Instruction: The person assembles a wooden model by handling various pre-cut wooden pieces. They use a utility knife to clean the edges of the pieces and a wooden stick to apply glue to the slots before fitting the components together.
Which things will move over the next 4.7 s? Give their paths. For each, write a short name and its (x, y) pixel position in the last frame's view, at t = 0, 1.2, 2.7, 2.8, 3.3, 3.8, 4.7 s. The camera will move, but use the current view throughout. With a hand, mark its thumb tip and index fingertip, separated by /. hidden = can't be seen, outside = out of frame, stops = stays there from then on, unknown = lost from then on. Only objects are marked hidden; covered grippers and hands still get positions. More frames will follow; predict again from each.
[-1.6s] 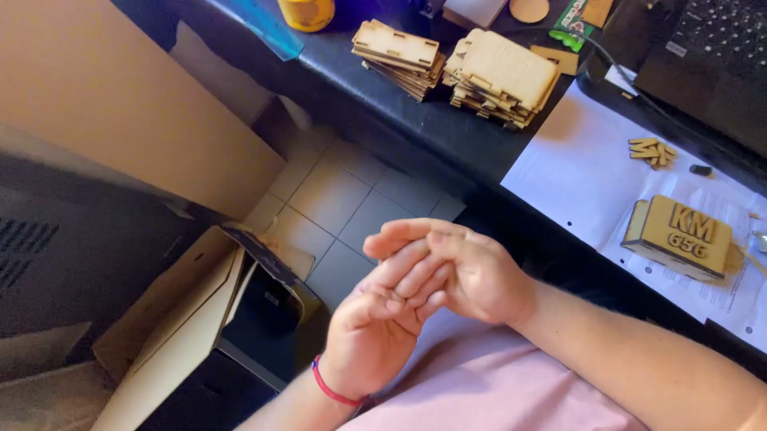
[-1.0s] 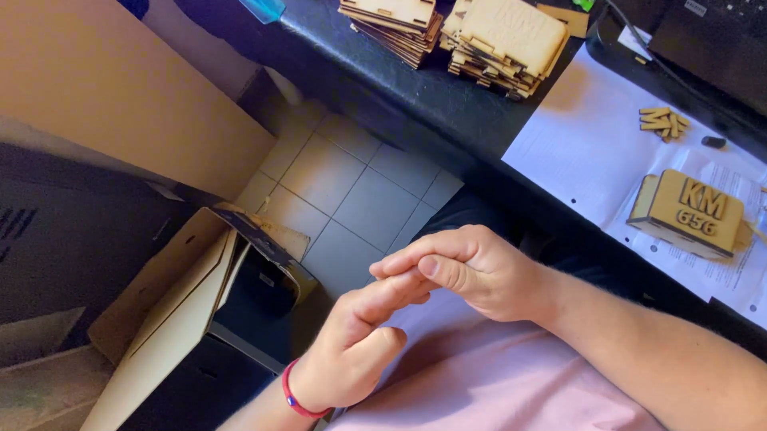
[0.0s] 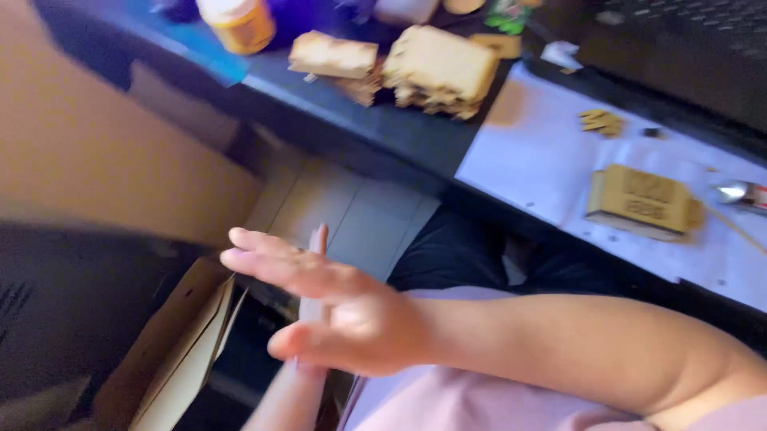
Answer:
wooden holder with raised KM 656 lettering: (640, 201) (666, 193) (675, 184) (675, 185) (668, 194) (711, 194) outside
left hand: (279, 328)/(239, 256) (619, 226)/(657, 156) (662, 225)/(663, 187) (661, 225)/(668, 178) (605, 225)/(664, 144) (640, 219)/(707, 140) (751, 219)/(765, 159)
right hand: (325, 221)/(295, 218) (655, 244)/(692, 180) (660, 227)/(673, 208) (660, 229)/(677, 209) (664, 240)/(721, 217) (710, 248)/(766, 206) outside

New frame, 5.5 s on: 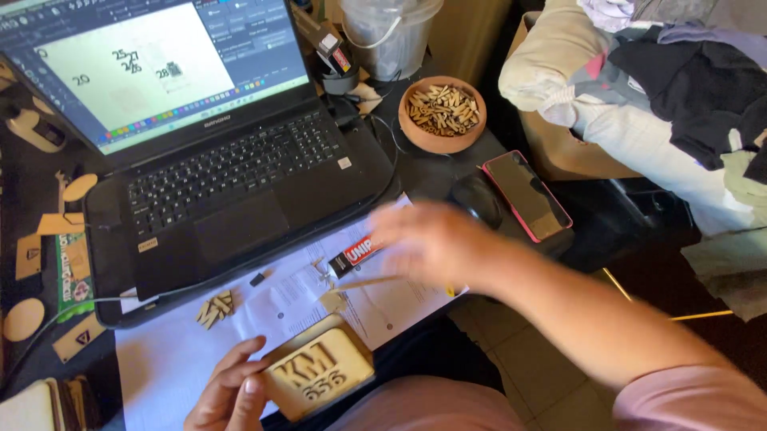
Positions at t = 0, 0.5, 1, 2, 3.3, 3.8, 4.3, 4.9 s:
wooden holder with raised KM 656 lettering: (314, 370) (266, 384) (269, 377) (355, 295) (420, 67) (421, 65) (417, 64) hidden
terracotta bowl of wood scraps: (442, 115) (442, 107) (453, 123) (459, 135) stops
left hand: (254, 381)/(268, 369) (210, 408)/(218, 382) (202, 407)/(223, 383) (319, 301)/(329, 289) unknown
right hand: (392, 253)/(376, 234) (470, 139)/(462, 129) (484, 157)/(474, 151) (393, 277)/(390, 258) (434, 55)/(433, 54) (436, 53)/(434, 47) (475, 70)/(468, 65) (403, 334)/(409, 339)

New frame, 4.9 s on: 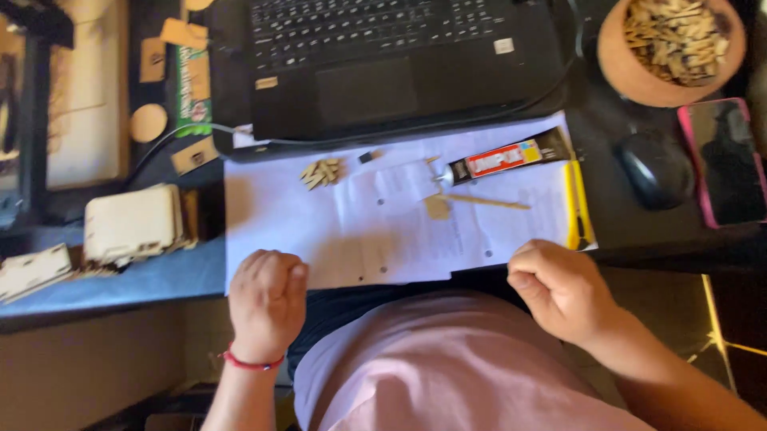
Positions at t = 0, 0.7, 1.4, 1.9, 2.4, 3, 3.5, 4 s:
narrow slotted wooden strip: (34, 271) (34, 271) (34, 271) (42, 268) (167, 263) (390, 254) (371, 245) (374, 248)
left hand: (296, 262)/(296, 275) (74, 299)/(68, 318) (53, 301)/(37, 242) (63, 286)/(53, 240) (221, 326)/(218, 286) (353, 280)/(344, 234) (335, 258)/(330, 231) (337, 256)/(335, 247)
right hand: (517, 274)/(516, 280) (454, 300)/(460, 297) (411, 308)/(407, 305) (408, 303)/(408, 306) (413, 304)/(408, 298) (421, 259)/(423, 281) (398, 247)/(403, 277) (410, 255)/(406, 235)

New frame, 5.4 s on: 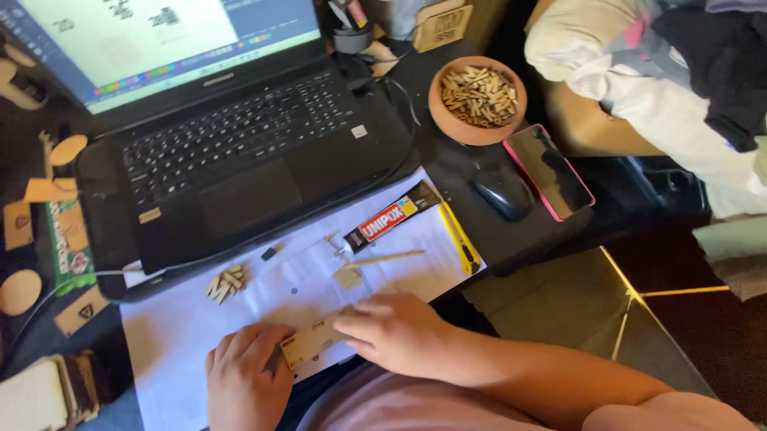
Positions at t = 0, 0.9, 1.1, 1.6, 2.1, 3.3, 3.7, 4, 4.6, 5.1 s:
narrow slotted wooden strip: (314, 342) (326, 324) (322, 326) (320, 330) (317, 334) (313, 338) (314, 340) (310, 338) stops
yellow utility knife: (459, 237) (476, 224) (480, 259) (376, 303) (360, 305) hidden hidden (341, 329) (342, 334) (359, 312)
left hand: (275, 357)/(289, 330) (299, 351)/(299, 339) (291, 360)/(294, 349) (300, 363)/(281, 332) (298, 359)/(281, 330) (295, 359)/(275, 335) (297, 365)/(278, 337) (290, 368)/(277, 334) (290, 361)/(273, 338) (287, 362)/(271, 338)
right hand: (350, 338)/(342, 326) (479, 241)/(491, 241) (473, 263)/(465, 259) (405, 312)/(377, 293) (386, 301)/(353, 300) (389, 299)/(339, 315) (371, 311)/(325, 323) (357, 330)/(312, 344) (362, 333)/(317, 345) (364, 331)/(319, 337)

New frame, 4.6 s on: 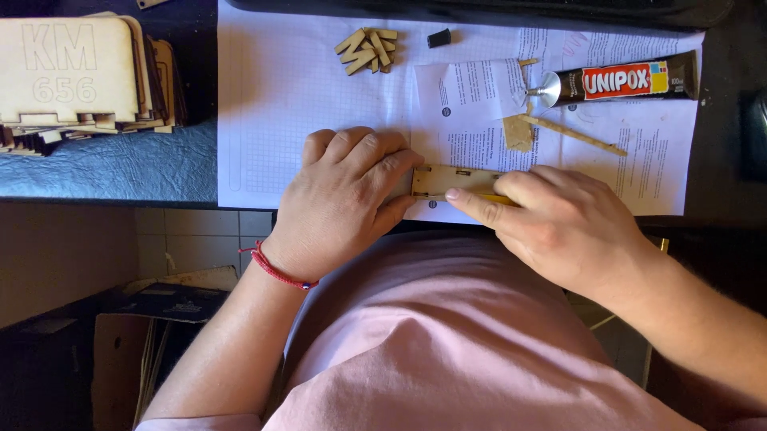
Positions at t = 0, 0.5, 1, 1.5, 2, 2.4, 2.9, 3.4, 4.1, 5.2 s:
narrow slotted wooden strip: (457, 183) (462, 181) (404, 127) (412, 132) (418, 139) (356, 153) (349, 137) (310, 162) (296, 163) (442, 296)
yellow utility knife: (497, 200) (529, 185) (560, 171) (576, 183) (576, 183) (576, 183) (576, 183) (576, 183) (576, 183) (505, 233)
left hand: (418, 196)/(413, 159) (418, 197)/(416, 158) (338, 172)/(343, 124) (350, 178)/(340, 128) (360, 185)/(344, 134) (317, 177)/(310, 126) (300, 127)/(287, 134) (262, 123)/(250, 112) (254, 112)/(251, 97) (420, 246)/(464, 213)
right hand: (504, 210)/(454, 195) (534, 213)/(477, 189) (560, 188)/(530, 169) (449, 174)/(449, 181) (420, 192)/(430, 199) (441, 197)/(433, 197) (611, 133)/(598, 134) outside outside (494, 235)/(478, 216)

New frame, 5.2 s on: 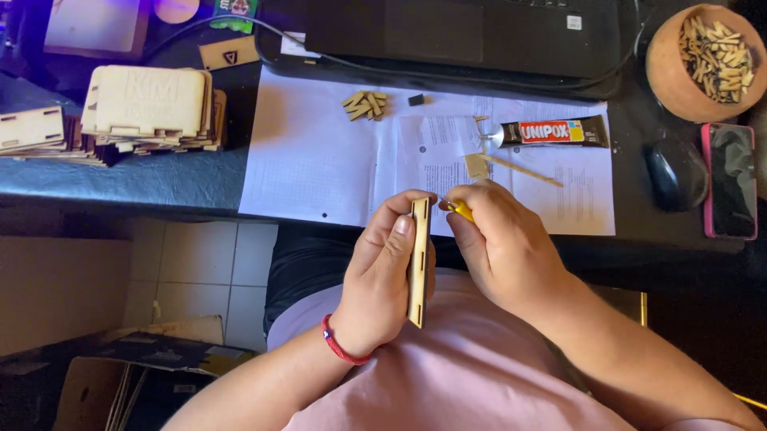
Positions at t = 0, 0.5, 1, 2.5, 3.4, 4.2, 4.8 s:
narrow slotted wooden strip: (418, 262) (413, 259) (407, 252) (467, 266) (461, 306) (445, 213) (427, 198)
yellow utility knife: (461, 211) (442, 293) (437, 307) (576, 278) (475, 271) (502, 209) (477, 201)
left hand: (402, 221)/(433, 200) (401, 215)/(427, 200) (393, 211)/(419, 192) (449, 285)/(448, 274) (444, 284)/(439, 286) (395, 210)/(399, 189) (329, 180)/(322, 162)
right hand: (454, 212)/(443, 202) (444, 291)/(439, 279) (441, 306)/(432, 293) (512, 273)/(521, 274) (482, 283)/(470, 274) (475, 216)/(475, 220) (455, 203)/(460, 186)

